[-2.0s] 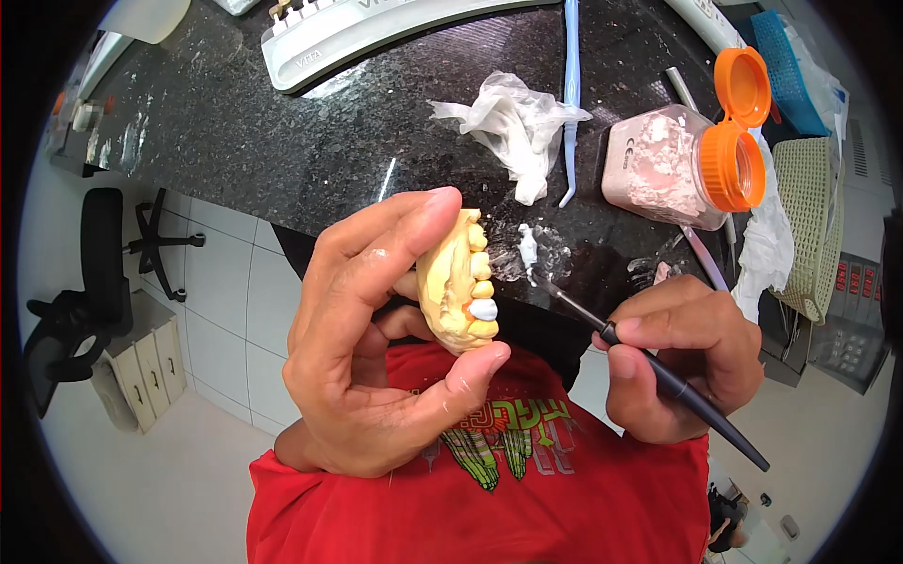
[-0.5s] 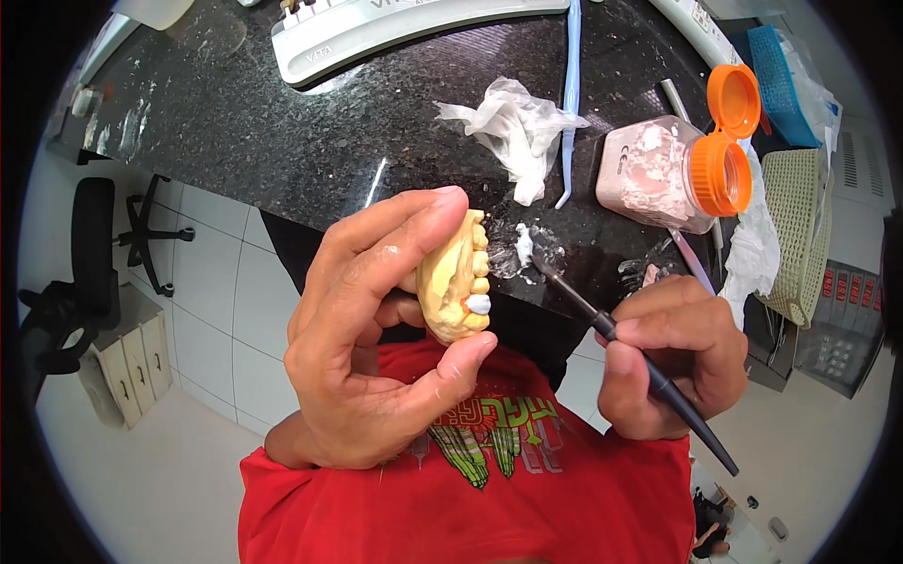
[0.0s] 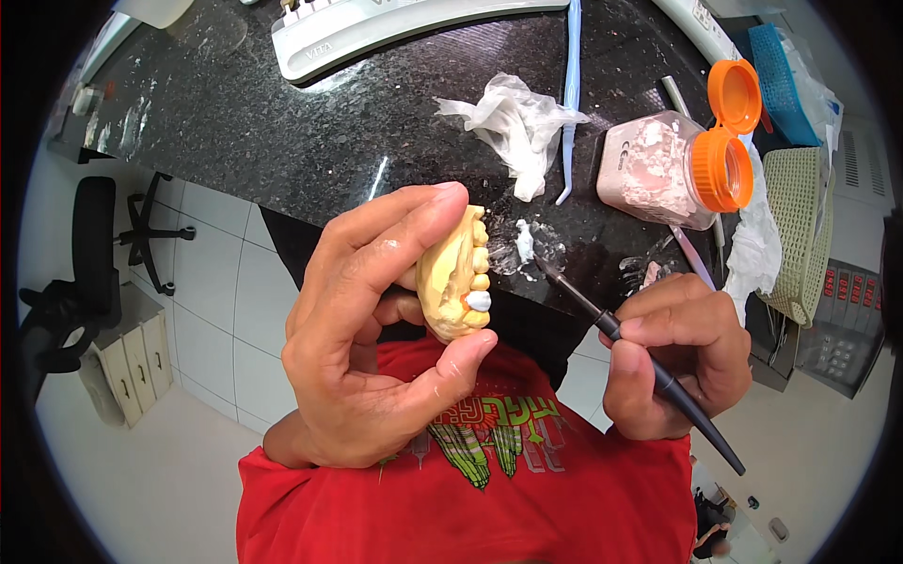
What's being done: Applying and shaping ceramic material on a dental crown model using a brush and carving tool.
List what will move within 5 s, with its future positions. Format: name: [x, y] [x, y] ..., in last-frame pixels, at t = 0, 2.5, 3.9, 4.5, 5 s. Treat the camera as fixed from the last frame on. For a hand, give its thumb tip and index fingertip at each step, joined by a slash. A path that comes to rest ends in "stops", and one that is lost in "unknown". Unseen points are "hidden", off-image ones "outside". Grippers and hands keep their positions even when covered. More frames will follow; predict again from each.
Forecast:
yellow dental model with ceramic crown: [454, 275] hidden [430, 267] stops
black-handled brush: [643, 361] [603, 381] [682, 330] [660, 359] [579, 385]
right hand: [616, 339]/[639, 328] [593, 391]/[623, 375] [626, 313]/[672, 298] [636, 352]/[660, 335] [592, 383]/[611, 373]

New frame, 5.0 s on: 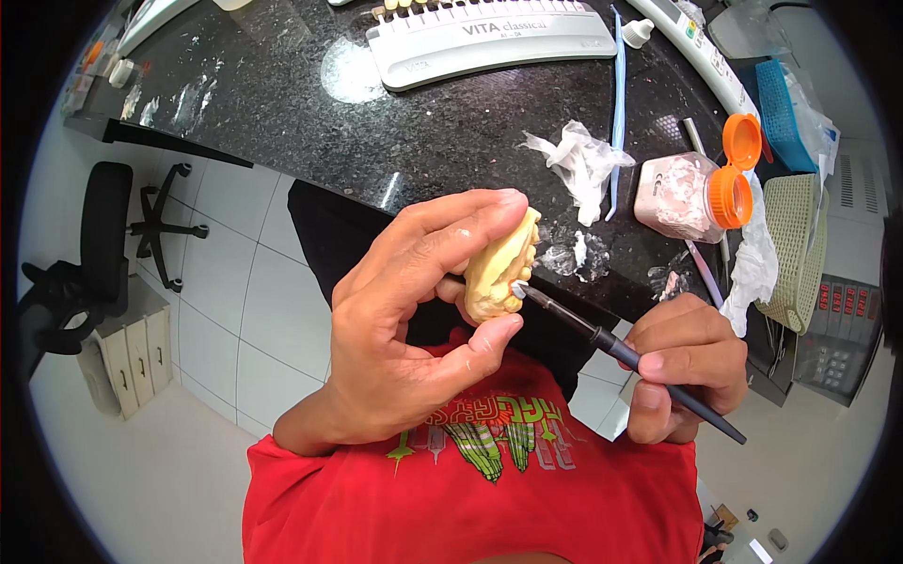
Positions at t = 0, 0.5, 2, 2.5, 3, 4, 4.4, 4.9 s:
yellow dental model with ceramic crown: [499, 268] hidden [506, 313] [635, 367] [668, 330] [710, 325] [707, 324] [703, 321]
black-handled brush: [631, 360] [629, 361] [852, 373] [731, 174] [749, 217] stops
long white tissue sheet: [752, 261] [752, 261] [752, 261] [752, 261] [752, 261] [758, 278] [754, 273] [748, 263]
right hand: [631, 368]/[650, 354] [625, 369]/[647, 357] [835, 417]/[858, 385] [729, 192]/[740, 173] [699, 341]/[738, 307] [718, 342]/[746, 325] [706, 347]/[736, 331] [689, 359]/[727, 336]

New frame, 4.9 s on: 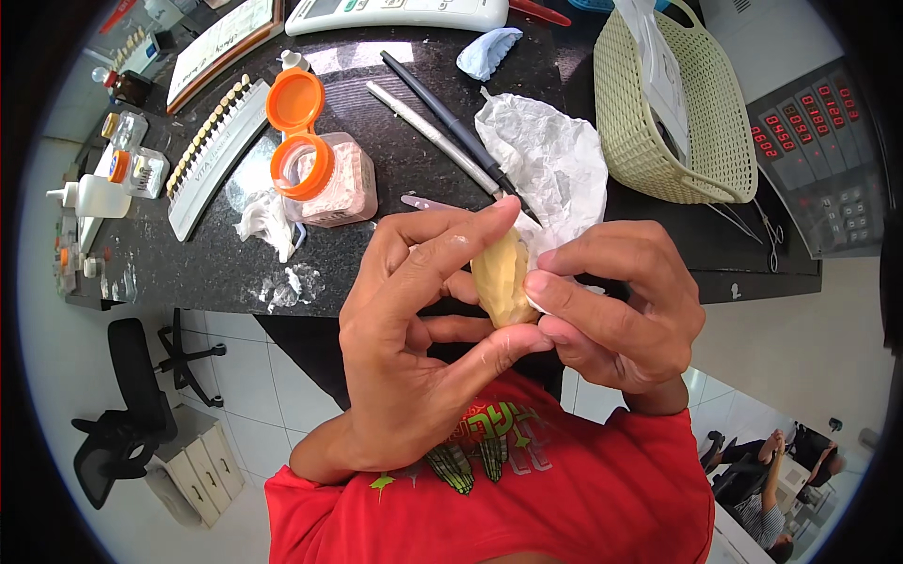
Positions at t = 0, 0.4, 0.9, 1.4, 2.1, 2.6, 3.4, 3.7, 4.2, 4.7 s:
yellow dental model with ceramic crown: [502, 278] [412, 306] [309, 322] [276, 327] [270, 300] [261, 337] [269, 363] stops
long white tissue sheet: [549, 166] [573, 194] stops
silver carving knife: [437, 141] [437, 141] [438, 126] [437, 120] [663, 98] [383, 510] [396, 499] [388, 493] [397, 524] [410, 516]
left hand: [545, 341]/[496, 207] [466, 367]/[376, 247] [321, 362]/[262, 258] [298, 364]/[230, 282] [287, 337]/[217, 269] [319, 368]/[195, 322] [350, 384]/[192, 358] [347, 383]/[193, 361] [329, 388]/[187, 321] [329, 395]/[188, 312]
right hand: [542, 326]/[540, 282] [639, 257]/[664, 207] [502, 154]/[491, 135] [483, 145]/[488, 127] [596, 78]/[622, 68] [353, 432]/[342, 448] [362, 420]/[347, 439] [353, 417]/[340, 435] [371, 444]/[361, 450] [387, 437]/[360, 452]

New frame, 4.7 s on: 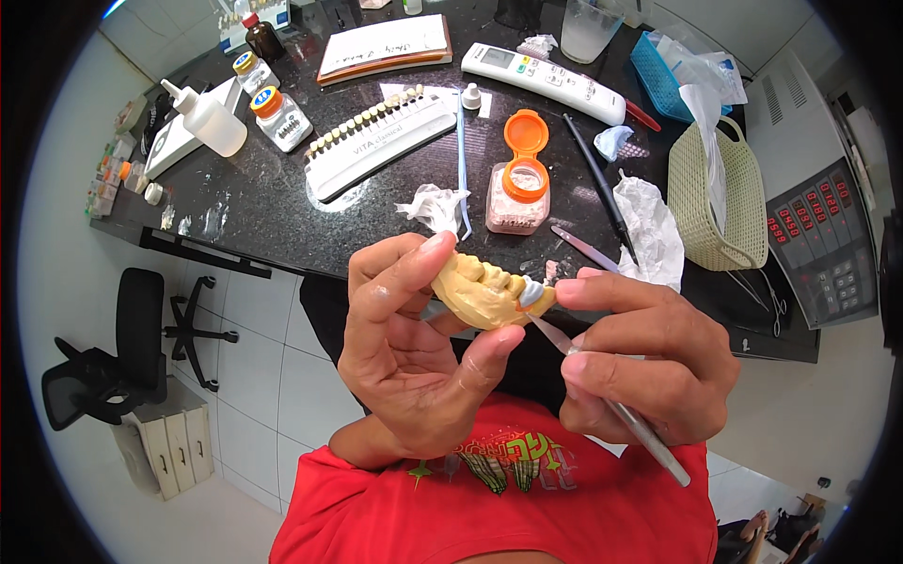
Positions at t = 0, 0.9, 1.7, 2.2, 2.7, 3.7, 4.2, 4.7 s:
yellow dental model with ceramic crown: [488, 295] [489, 293] [488, 295] [499, 271] [508, 271] [523, 305] [525, 309] [534, 297]
silver carving knife: [611, 402] [612, 396] [616, 393] [627, 331] [584, 353] [646, 377] [650, 385] [703, 359]
left hand: [522, 337]/[428, 237] [522, 336]/[429, 236] [526, 340]/[425, 253] [481, 292]/[431, 194] [518, 338]/[487, 210] [408, 290]/[521, 266] [423, 298]/[525, 271] [464, 305]/[547, 260]
right hand: [562, 371]/[581, 355] [566, 365]/[586, 350] [565, 369]/[589, 348] [550, 360]/[593, 295] [528, 338]/[548, 305] [592, 352]/[612, 327] [597, 357]/[610, 337] [638, 375]/[650, 312]

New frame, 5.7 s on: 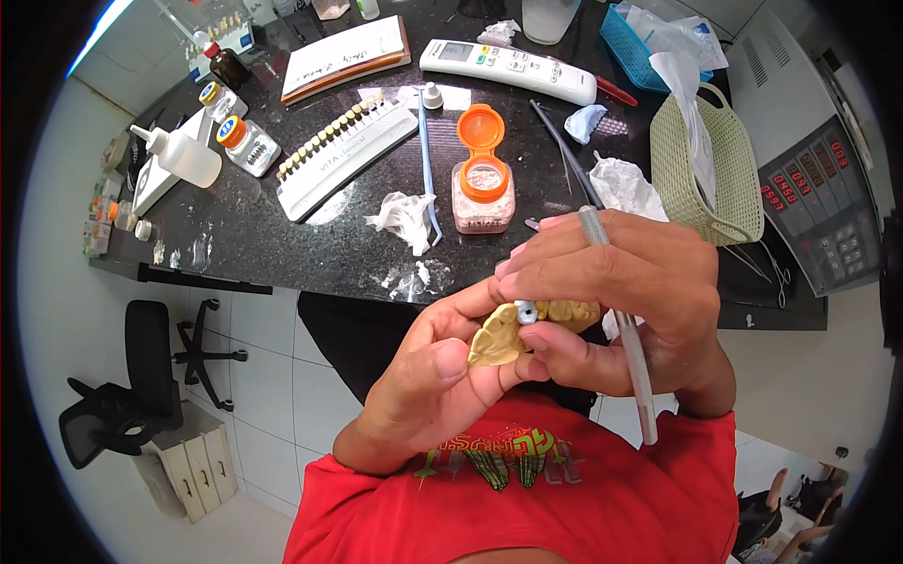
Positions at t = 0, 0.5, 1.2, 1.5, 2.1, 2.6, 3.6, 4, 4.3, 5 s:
yellow dental model with ceramic crown: [522, 327] [525, 326] [511, 288] [491, 273] [483, 263] [474, 268] [450, 280] [454, 295] [450, 297] [441, 301]
silver carving knife: [621, 307] [625, 306] [711, 274] [620, 298] [671, 305] [630, 365] [639, 321] [559, 342] [567, 344] [551, 343]
left hand: [451, 341]/[535, 271] [457, 337]/[542, 271] [530, 358]/[494, 222] [541, 333]/[451, 217] [484, 290]/[429, 200] [484, 313]/[412, 218] [439, 312]/[407, 226] [375, 303]/[462, 240] [396, 300]/[482, 248] [394, 300]/[466, 256]
right hand: [537, 330]/[530, 283] [538, 330]/[541, 286] [644, 321]/[634, 232] [524, 326]/[543, 278] [646, 326]/[658, 223] [556, 330]/[581, 306] [569, 309]/[594, 264] [512, 340]/[539, 306] [521, 337]/[530, 302] [503, 326]/[509, 302]

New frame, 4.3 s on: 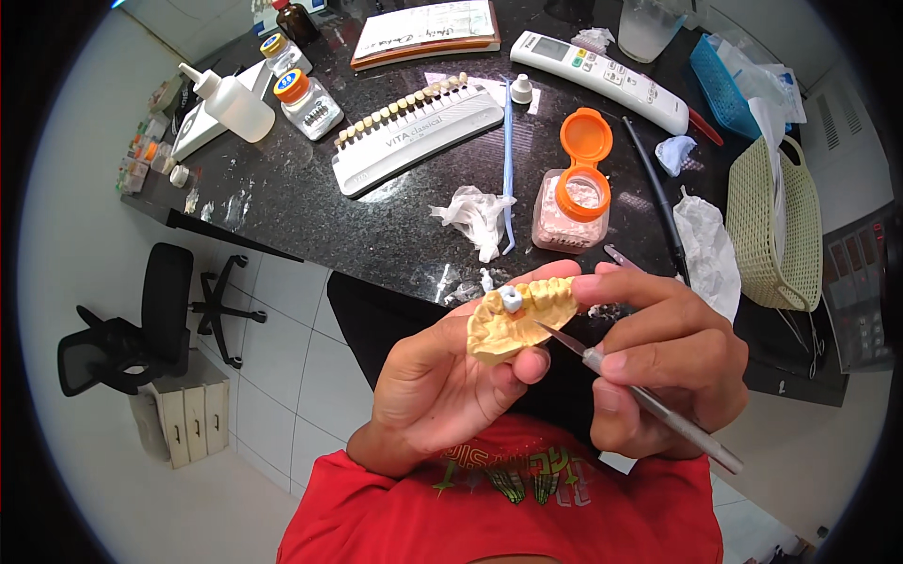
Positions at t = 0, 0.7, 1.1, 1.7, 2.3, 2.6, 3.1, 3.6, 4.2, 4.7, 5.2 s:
yellow dental model with ceramic crown: [518, 316] [505, 317] [504, 316] [504, 314] [504, 316] [506, 317] [510, 321] [503, 306] [493, 329] stops
silver carving knife: [642, 398] [625, 392] [616, 394] [620, 396] [618, 397] [619, 400] [625, 403] [631, 423] [622, 440] [619, 439] [627, 435]
left hand: [460, 310]/[557, 267] [455, 308]/[538, 273] [457, 305]/[533, 273] [450, 311]/[548, 268] [441, 307]/[549, 268] [443, 307]/[550, 268] [450, 310]/[544, 262] [501, 342]/[448, 239] [507, 382]/[432, 262] [508, 381]/[435, 255] [511, 372]/[442, 252]
right hand: [592, 378]/[618, 347] [574, 363]/[594, 341] [567, 365]/[589, 346] [560, 366]/[590, 347] [561, 364]/[585, 347] [559, 369]/[589, 350] [572, 384]/[606, 355] [596, 401]/[627, 381] [578, 402]/[603, 389] [575, 402]/[602, 394] [566, 420]/[596, 393]

